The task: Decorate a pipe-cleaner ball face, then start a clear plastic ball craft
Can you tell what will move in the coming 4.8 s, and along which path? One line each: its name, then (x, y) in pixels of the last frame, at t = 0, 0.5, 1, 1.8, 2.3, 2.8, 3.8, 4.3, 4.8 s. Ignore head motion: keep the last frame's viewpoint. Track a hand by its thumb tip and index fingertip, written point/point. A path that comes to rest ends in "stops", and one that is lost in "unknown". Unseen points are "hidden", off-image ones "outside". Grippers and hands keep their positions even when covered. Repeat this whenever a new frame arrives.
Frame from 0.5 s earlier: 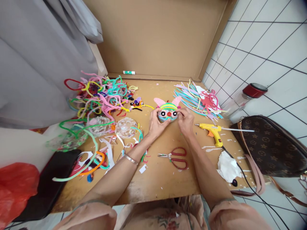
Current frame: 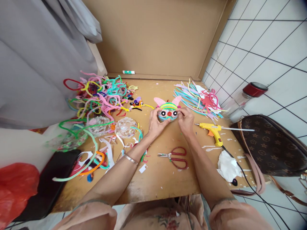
left hand: (169, 120)/(161, 111) (169, 119)/(161, 111) (170, 120)/(161, 111) (171, 120)/(162, 111) (169, 119)/(161, 110) (169, 119)/(161, 111) (164, 116)/(156, 107) (176, 167)/(179, 161) (175, 175)/(177, 171)
right hand: (179, 112)/(174, 112) (178, 112)/(174, 111) (179, 113)/(174, 112) (175, 117)/(168, 109) (176, 115)/(169, 107) (178, 114)/(172, 107) (182, 114)/(182, 107) (188, 153)/(182, 150) (185, 161)/(182, 153)

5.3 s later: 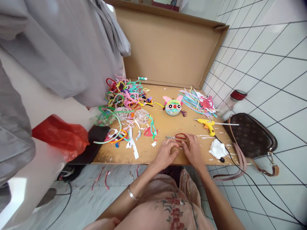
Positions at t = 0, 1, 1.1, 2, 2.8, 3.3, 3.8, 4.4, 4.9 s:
pipe-cleaner ball face with pink ears: (173, 107) (173, 106) (172, 107) (173, 102) (171, 103) (177, 94) (178, 95) stops
left hand: (177, 151)/(179, 148) (173, 132)/(175, 130) (173, 132)/(175, 130) (173, 134)/(176, 131) stops
right hand: (183, 140)/(183, 134) (176, 103)/(180, 103) (176, 103)/(180, 102) (178, 97)/(183, 100) (170, 107)/(175, 99) (177, 95)/(183, 92) (175, 95)/(181, 91) (177, 98)/(181, 93) (178, 98)/(184, 91)

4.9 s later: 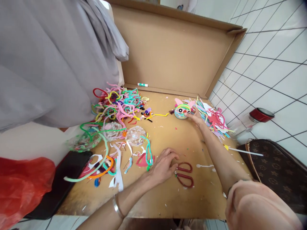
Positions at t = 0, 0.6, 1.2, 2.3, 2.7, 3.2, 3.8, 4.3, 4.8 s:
clear plastic half ball with yellow bits: (136, 135) (136, 135) (136, 135) (114, 116) (155, 132) (172, 146) (174, 156) (174, 158) (180, 154)
clear plastic half ball with whitish specks: (113, 131) (113, 131) (113, 131) (113, 131) (113, 131) (113, 131) (119, 132) (123, 132) (118, 138)
left hand: (175, 166)/(179, 162) (176, 166)/(179, 162) (170, 157)/(173, 158) (126, 119)/(111, 108) (140, 123)/(161, 125) (153, 142)/(154, 135) (126, 133)/(117, 121) (129, 137)/(128, 124) (153, 134)/(153, 127)
right hand: (183, 113)/(190, 104) (181, 134)/(178, 129) (175, 151)/(172, 153) (180, 156)/(177, 152) (173, 156)/(177, 140) (184, 141)/(178, 139) (177, 152)/(176, 142) (179, 150)/(174, 143) (188, 144)/(184, 139)

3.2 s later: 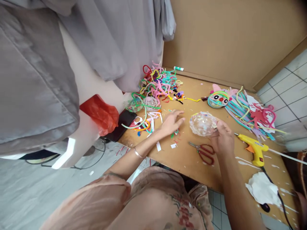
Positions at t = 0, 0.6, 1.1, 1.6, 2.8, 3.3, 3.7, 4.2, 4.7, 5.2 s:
clear plastic half ball with yellow bits: (203, 124) (201, 134) (200, 136) (207, 135) (194, 137) (213, 129) (205, 127) (206, 127) (207, 127) (202, 127)
clear plastic half ball with whitish specks: (152, 103) (156, 105) (159, 106) (157, 107) (187, 102) (186, 112) (192, 122) (196, 123) (196, 125) (191, 127)
left hand: (184, 118)/(185, 113) (159, 108)/(153, 97) (162, 112)/(162, 101) (186, 111)/(186, 106) (178, 89)/(190, 94) (180, 98)/(192, 104) (192, 109)/(200, 116) (197, 118)/(203, 115) (200, 117)/(202, 116) (193, 112)/(200, 123)
right hand: (217, 122)/(210, 120) (206, 132)/(205, 125) (208, 130)/(203, 125) (218, 128)/(214, 124) (193, 134)/(194, 124) (212, 134)/(215, 121) (196, 136)/(211, 119) (197, 135)/(210, 117) (204, 133)/(208, 117) (195, 137)/(204, 118)

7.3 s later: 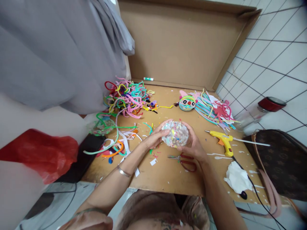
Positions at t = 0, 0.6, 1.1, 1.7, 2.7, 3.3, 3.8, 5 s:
left hand: (169, 132)/(173, 119) (171, 137)/(174, 122) (173, 140)/(175, 122) (173, 147)/(176, 123) (169, 145)/(175, 124) (174, 147)/(176, 125) (173, 142)/(174, 122) (178, 148)/(176, 121)
right hand: (178, 149)/(181, 123) (172, 150)/(178, 124) (171, 149)/(179, 124) (171, 151)/(179, 125) (170, 154)/(178, 126) (170, 151)/(178, 126) (172, 148)/(179, 126) (173, 151)/(181, 124)

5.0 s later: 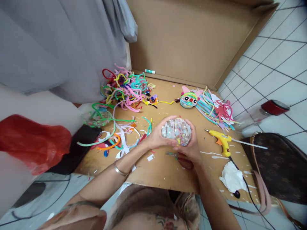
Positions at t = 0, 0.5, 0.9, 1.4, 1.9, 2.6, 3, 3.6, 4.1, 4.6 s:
clear plastic half ball with whitish specks: (168, 130) (168, 128) (169, 129) (168, 131) (168, 131) (167, 128) (175, 129) (173, 135) (175, 139) (177, 137)
left hand: (178, 146)/(177, 118) (177, 144)/(175, 116) (177, 145)/(176, 116) (178, 146)/(176, 119) (173, 142)/(175, 119) (175, 130)/(172, 117) (174, 129)/(174, 117) (171, 124)/(171, 123) (172, 128)/(173, 127) (171, 125)/(171, 125)
right hand: (172, 149)/(182, 121) (173, 148)/(184, 120) (171, 149)/(182, 121) (168, 148)/(181, 122) (168, 150)/(180, 123) (167, 144)/(184, 119) (172, 139)/(186, 120) (177, 146)/(181, 120) (183, 149)/(183, 119) (191, 136)/(180, 123)

